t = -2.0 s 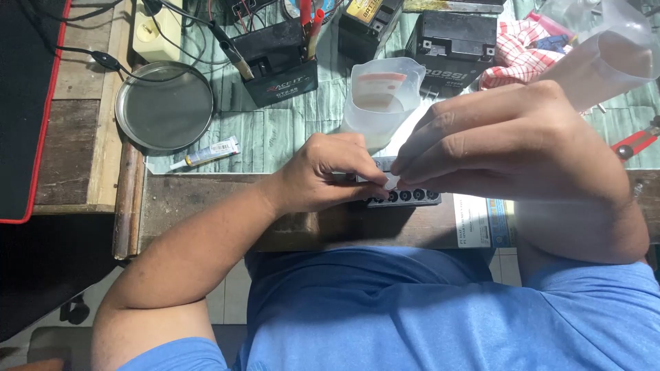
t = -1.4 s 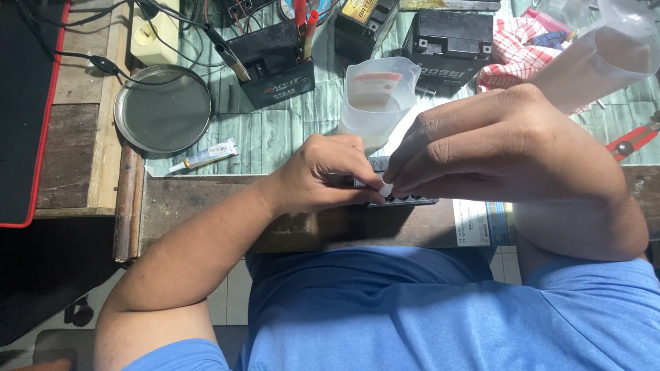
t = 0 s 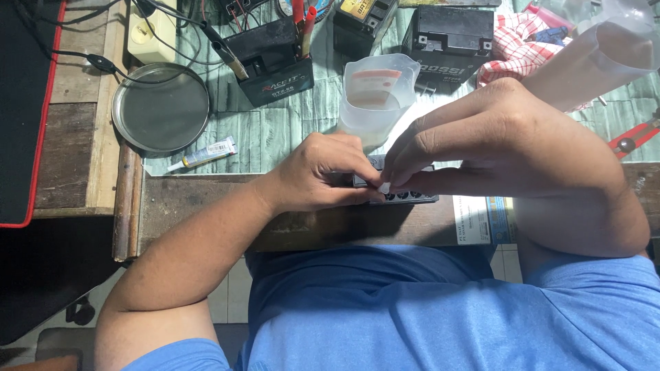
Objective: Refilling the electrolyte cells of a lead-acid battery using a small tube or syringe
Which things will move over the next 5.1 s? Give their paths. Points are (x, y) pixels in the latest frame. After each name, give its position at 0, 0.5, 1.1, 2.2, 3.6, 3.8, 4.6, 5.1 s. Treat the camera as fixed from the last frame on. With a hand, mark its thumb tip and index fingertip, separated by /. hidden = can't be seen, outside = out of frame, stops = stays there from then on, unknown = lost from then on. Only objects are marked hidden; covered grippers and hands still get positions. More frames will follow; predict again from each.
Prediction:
small clear plastic syringe: (385, 188) (384, 192) (382, 190) (398, 177) (385, 181) (453, 148) (437, 136) (440, 125)
left hand: (380, 200)/(383, 188) (379, 203)/(386, 190) (378, 205)/(381, 192) (369, 191)/(390, 169) (377, 202)/(382, 173) (367, 180)/(367, 169) (365, 171)/(368, 167) (363, 168)/(366, 164)
right hand: (399, 190)/(394, 184) (401, 197)/(392, 189) (400, 199)/(387, 193) (414, 169)/(420, 170) (401, 178)/(396, 174) (484, 143)/(477, 124) (464, 136)/(451, 121) (463, 133)/(459, 130)

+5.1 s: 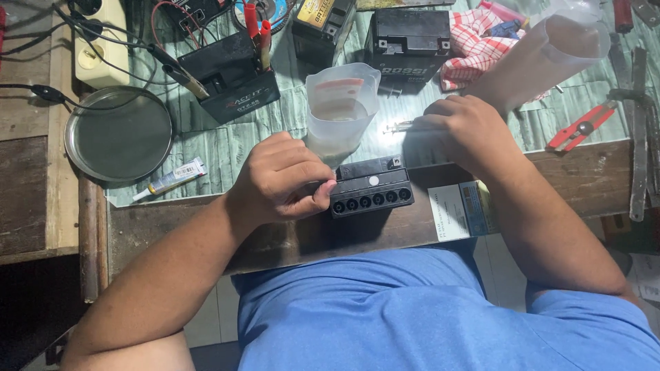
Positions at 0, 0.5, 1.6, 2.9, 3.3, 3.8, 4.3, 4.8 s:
small clear plastic syringe: (408, 127) (473, 121) (385, 195) (363, 205) (359, 205) hidden hidden hidden
left hand: (334, 182)/(337, 177) (332, 178)/(326, 178) (332, 177)/(326, 179) (357, 211)/(361, 193) (357, 208)/(359, 201) (357, 205)/(335, 206) (361, 208)/(342, 206) (359, 211)/(343, 206)
right hand: (431, 132)/(427, 130) (466, 111)/(469, 114) (381, 201)/(403, 186) (367, 215)/(356, 201) (382, 213)/(353, 200) (358, 212)/(371, 196) (366, 213)/(385, 196) (361, 217)/(383, 203)

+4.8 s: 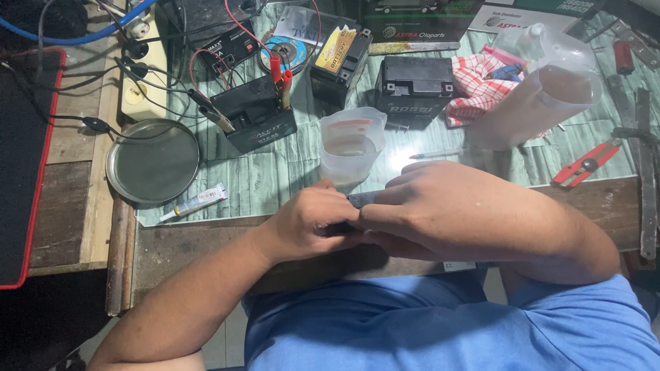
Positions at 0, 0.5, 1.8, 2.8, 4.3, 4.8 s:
small clear plastic syringe: hidden hidden (375, 228) (369, 228) (366, 222) (361, 221)
left hand: (367, 236)/(352, 231) (363, 234)/(360, 230) (368, 241)/(367, 237) (361, 239)/(366, 233) (361, 236)/(365, 232) (361, 241)/(368, 206)
right hand: (368, 242)/(389, 230) (368, 244)/(368, 234) (381, 231)/(412, 219) (372, 230)/(408, 223) (365, 231)/(398, 220) (376, 238)/(372, 233)

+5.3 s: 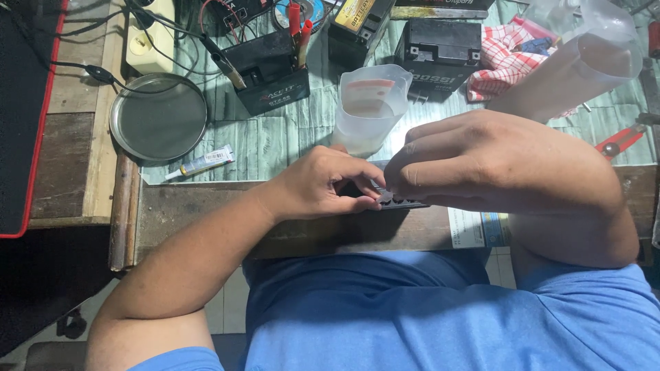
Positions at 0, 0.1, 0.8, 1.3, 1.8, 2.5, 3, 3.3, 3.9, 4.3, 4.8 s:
small clear plastic syringe: (383, 192) (384, 193) (389, 193) (392, 191) (394, 190) (400, 187) (398, 184) (395, 185) (398, 184) (397, 184) (388, 186)
left hand: (378, 210)/(384, 187) (377, 209)/(384, 188) (377, 209)/(380, 195) (378, 211)/(378, 195) (377, 209)/(379, 196) (376, 208)/(379, 198) (374, 209)/(369, 198) (371, 206)/(368, 197) (375, 206)/(372, 202) (374, 210)/(375, 191) (374, 211)/(384, 184)
right hand: (404, 189)/(425, 190) (411, 187)/(433, 188) (420, 181)/(412, 181) (429, 173)/(409, 178) (435, 177)/(430, 175) (428, 172)/(448, 163) (451, 163)/(378, 180) (429, 163)/(366, 180) (407, 149)/(364, 190) (439, 143)/(385, 178) (421, 161)/(410, 141)

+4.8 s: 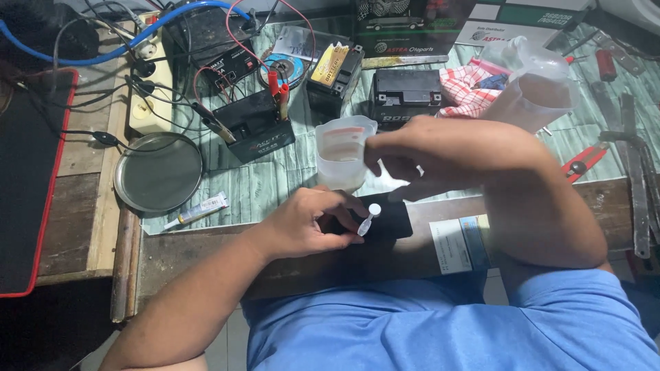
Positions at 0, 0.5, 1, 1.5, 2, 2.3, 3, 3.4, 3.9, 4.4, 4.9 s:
small clear plastic syringe: (368, 221) (371, 218) (373, 219) (374, 220) (374, 220) (374, 219) (374, 219) (373, 222) (371, 224) (379, 219) (409, 148)
left hand: (357, 245)/(364, 219) (360, 236)/(347, 224) (356, 236)/(340, 225) (358, 239)/(339, 225) (359, 239)/(340, 225) (361, 238)/(342, 225) (361, 240)/(341, 224) (364, 242)/(344, 226) (361, 237)/(346, 227) (361, 236)/(348, 226) (380, 197)/(368, 169)
right hand: (395, 195)/(382, 178) (387, 216)/(413, 187) (365, 248)/(377, 212) (365, 247)/(365, 200) (370, 240)/(369, 194) (366, 245)/(376, 201) (358, 242)/(400, 183) (365, 236)/(387, 198) (363, 239)/(379, 208) (372, 231)/(394, 195) (385, 149)/(519, 45)

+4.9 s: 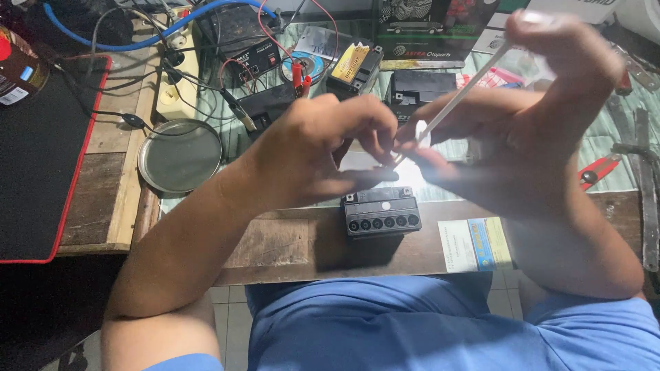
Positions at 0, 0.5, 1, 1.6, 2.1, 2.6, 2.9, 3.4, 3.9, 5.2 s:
small clear plastic syringe: (425, 131) (402, 78) (386, 86) (373, 99) (381, 97) (415, 142) (401, 172) (388, 184) (382, 188) (374, 209)
left hand: (393, 178)/(386, 147) (393, 116)/(375, 86) (377, 125)/(371, 92) (371, 125)/(375, 87) (379, 123)/(371, 87) (388, 158)/(393, 128) (393, 190)/(403, 149) (373, 200)/(371, 193) (369, 205)/(365, 200) (373, 220)/(370, 213)
right hand: (401, 134)/(534, 33) (386, 96)/(464, 2) (378, 108)/(423, 35) (367, 103)/(381, 82) (374, 100)/(393, 88) (418, 156)/(440, 110) (412, 171)/(411, 159) (400, 190)/(398, 178) (399, 187)/(390, 175) (395, 213)/(373, 203)

